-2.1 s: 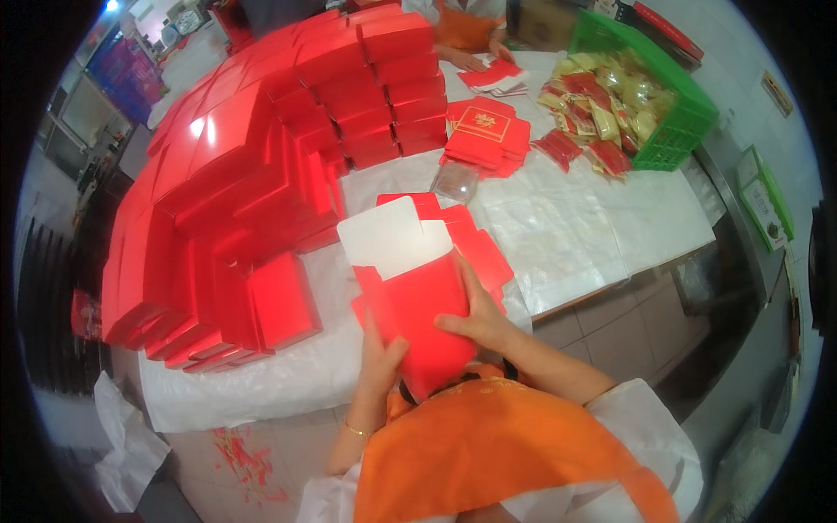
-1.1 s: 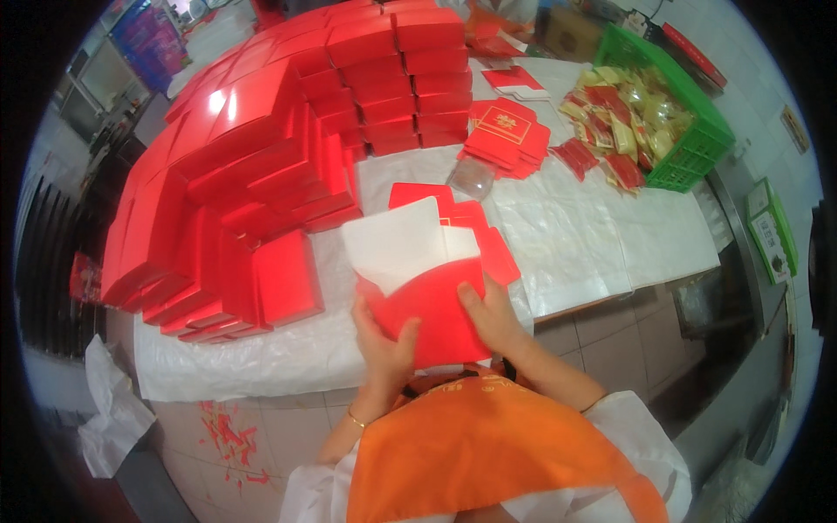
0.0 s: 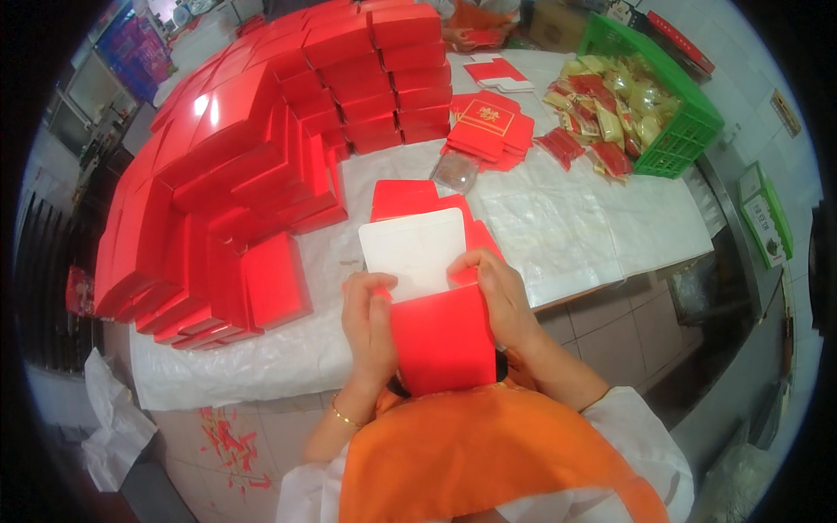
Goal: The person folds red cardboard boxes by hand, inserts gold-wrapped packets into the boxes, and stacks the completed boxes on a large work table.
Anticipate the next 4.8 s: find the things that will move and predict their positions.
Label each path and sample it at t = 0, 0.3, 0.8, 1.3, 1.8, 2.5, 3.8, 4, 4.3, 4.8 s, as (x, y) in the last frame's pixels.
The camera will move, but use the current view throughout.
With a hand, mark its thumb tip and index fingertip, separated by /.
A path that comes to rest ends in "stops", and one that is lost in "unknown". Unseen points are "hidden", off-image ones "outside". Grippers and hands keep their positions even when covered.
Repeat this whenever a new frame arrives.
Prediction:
red cardboard box: (437, 320) (436, 326) (444, 320) (442, 340) (447, 341) (440, 346) (446, 360) (450, 357) (449, 357) (458, 345)
left hand: (377, 295)/(389, 290) (374, 295)/(383, 302) (390, 288)/(399, 291) (394, 309)/(401, 282) (400, 330)/(408, 298) (389, 341)/(378, 286) (429, 335)/(420, 276) (429, 332)/(418, 271) (431, 326)/(414, 261) (429, 319)/(413, 255)
right hand: (479, 264)/(462, 279) (476, 272)/(467, 288) (467, 271)/(444, 238) (470, 315)/(440, 279) (460, 286)/(455, 288) (412, 306)/(404, 286) (439, 337)/(434, 297) (447, 329)/(430, 291) (446, 326)/(424, 288) (450, 306)/(431, 274)

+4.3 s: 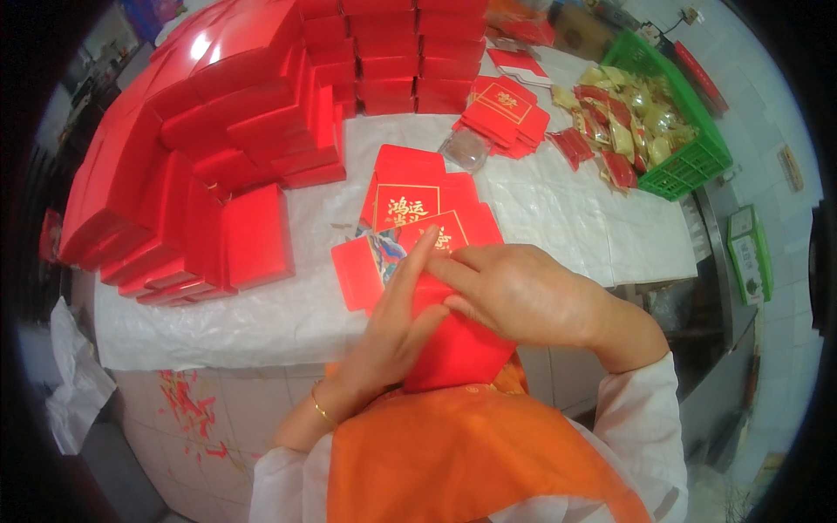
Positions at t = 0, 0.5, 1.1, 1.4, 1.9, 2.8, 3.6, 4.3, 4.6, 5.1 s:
red cardboard box: (458, 343) (466, 330) (468, 326) (469, 328) (473, 333) (471, 322) (468, 324) (395, 219) (414, 233) (409, 227)
left hand: (440, 306)/(432, 232) (437, 298)/(429, 226) (441, 301)/(426, 227) (445, 302)/(426, 226) (450, 307)/(429, 231) (421, 291)/(433, 260) (418, 289)/(432, 263) (385, 255)/(381, 231) (399, 272)/(381, 242) (389, 255)/(365, 221)
right hand: (458, 309)/(438, 263) (464, 287)/(445, 249) (456, 276)/(442, 247) (460, 279)/(441, 252) (459, 281)/(449, 266) (514, 275)/(483, 256) (504, 299)/(473, 274) (442, 268)/(478, 212) (449, 254)/(478, 181) (434, 264)/(435, 224)

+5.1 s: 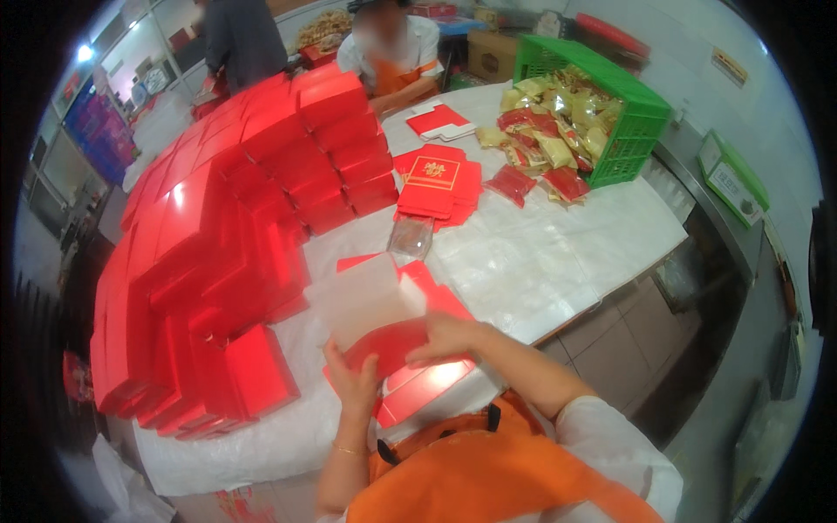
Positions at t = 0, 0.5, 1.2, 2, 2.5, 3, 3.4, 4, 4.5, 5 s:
red cardboard box: (379, 329) (361, 344) (364, 353) (393, 324) (403, 323) (394, 322) (377, 335) (392, 324) (393, 324) (390, 335)
red foil snack packet: (510, 183) (503, 182) (494, 237) (510, 335) (355, 340) hidden hidden hidden hidden hidden
left hand: (371, 359)/(340, 336) (369, 369)/(351, 357) (374, 377)/(361, 367) (397, 358)/(361, 333) (396, 356)/(361, 331) (402, 354)/(362, 327) (393, 347)/(335, 315) (367, 338)/(365, 320) (363, 339)/(363, 326) (343, 333)/(351, 328)
right hand: (409, 355)/(403, 317) (489, 203)/(499, 174) (498, 270)/(494, 226) (535, 345)/(508, 319) (414, 327)/(383, 314) (389, 334)/(371, 326) (382, 327)/(354, 312) (422, 271)/(406, 260) (409, 289)/(392, 276) (409, 305)/(389, 293)

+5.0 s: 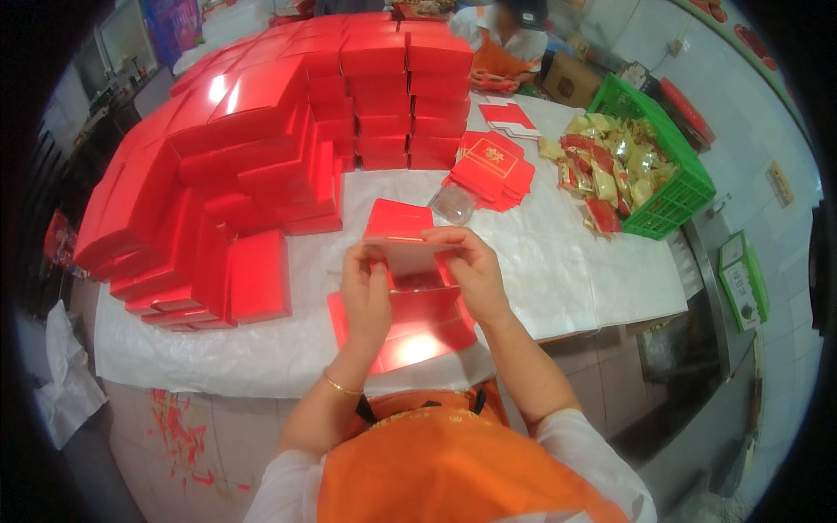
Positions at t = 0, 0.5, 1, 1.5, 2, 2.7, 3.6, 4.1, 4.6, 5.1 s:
left hand: (374, 261)/(385, 258) (388, 284)/(400, 263) (403, 281)/(404, 255) (396, 268)/(408, 260) (395, 274)/(414, 263) (405, 300)/(422, 271) (401, 273)/(412, 251) (403, 269)/(413, 245) stops
right hand: (447, 257)/(434, 239) (461, 263)/(444, 258) (438, 285)/(428, 247) (445, 275)/(428, 255) (446, 280)/(428, 262) (450, 288)/(435, 270) (464, 281)/(448, 257) (466, 276)/(447, 261) (471, 286)/(447, 270) (463, 293)/(443, 272)

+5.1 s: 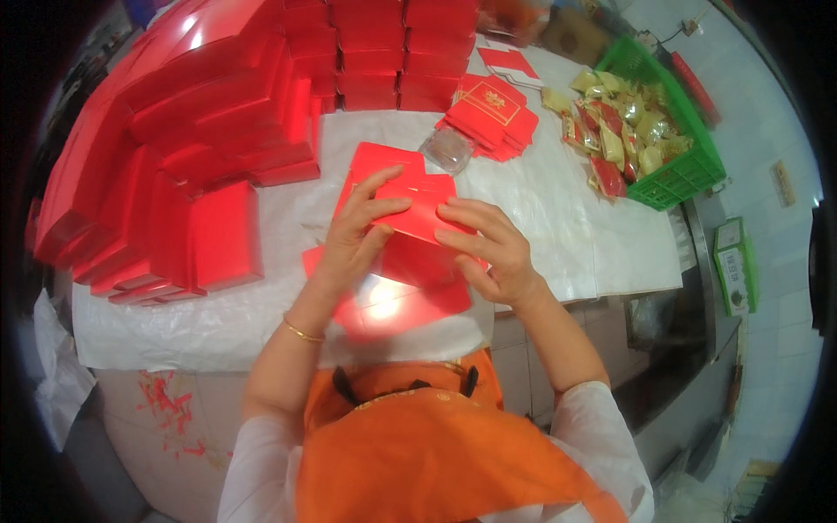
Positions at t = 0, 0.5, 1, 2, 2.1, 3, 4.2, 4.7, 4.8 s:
red cardboard box: (418, 235) (429, 228) (341, 227) (218, 223) stops
red cardboard box with gold lettering: (396, 295) (396, 295) (396, 295) (393, 261) (393, 263) (404, 261) (404, 261) (375, 288) (372, 311)
clear plastic packet with brown contents: (447, 149) (447, 149) (447, 149) (447, 149) (447, 149) (447, 149) (517, 200) (538, 227) (538, 227)
left hand: (396, 226)/(410, 202) (400, 266)/(372, 200) (293, 278)/(288, 257) (250, 290)/(250, 283) (264, 294)/(259, 283) (391, 295)/(380, 226) (379, 239)/(367, 227) (322, 248)/(325, 258) (322, 272)/(323, 283)
right hand: (461, 256)/(440, 232) (450, 244)/(469, 184) (407, 273)/(408, 219) (381, 331)/(366, 313) (381, 332)/(366, 314) (389, 334)/(387, 334) (509, 208)/(506, 193) (468, 247)/(459, 227) (448, 275)/(435, 248)

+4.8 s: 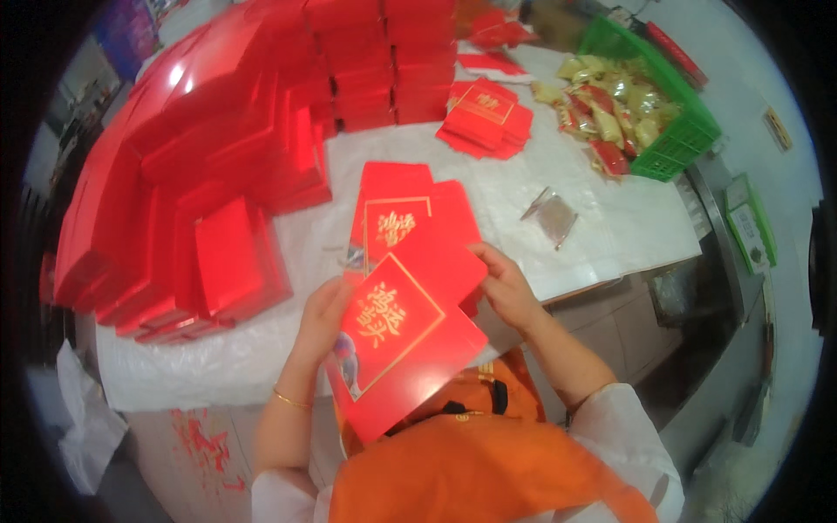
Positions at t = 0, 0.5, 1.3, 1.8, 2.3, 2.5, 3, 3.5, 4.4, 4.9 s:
red cardboard box with gold lettering: (403, 320) (418, 353) (379, 337) (405, 322) (392, 343) (406, 324) (406, 297) (405, 313) (420, 344) (424, 344)
left hand: (348, 289)/(351, 301) (370, 337)/(366, 319) (364, 399)/(372, 334) (390, 382)/(393, 342) (371, 338)/(342, 310) (386, 343)/(365, 319) (395, 332)/(359, 307) (382, 322)/(336, 281) (359, 323)/(374, 330) (366, 324)/(368, 315)
right hand: (472, 274)/(455, 250) (456, 368)/(435, 342) (435, 348)/(436, 264) (436, 325)/(442, 254) (411, 351)/(416, 291) (419, 340)/(432, 277) (431, 307)/(437, 267) (437, 312)/(443, 252) (453, 306)/(443, 302) (452, 304)/(433, 266)

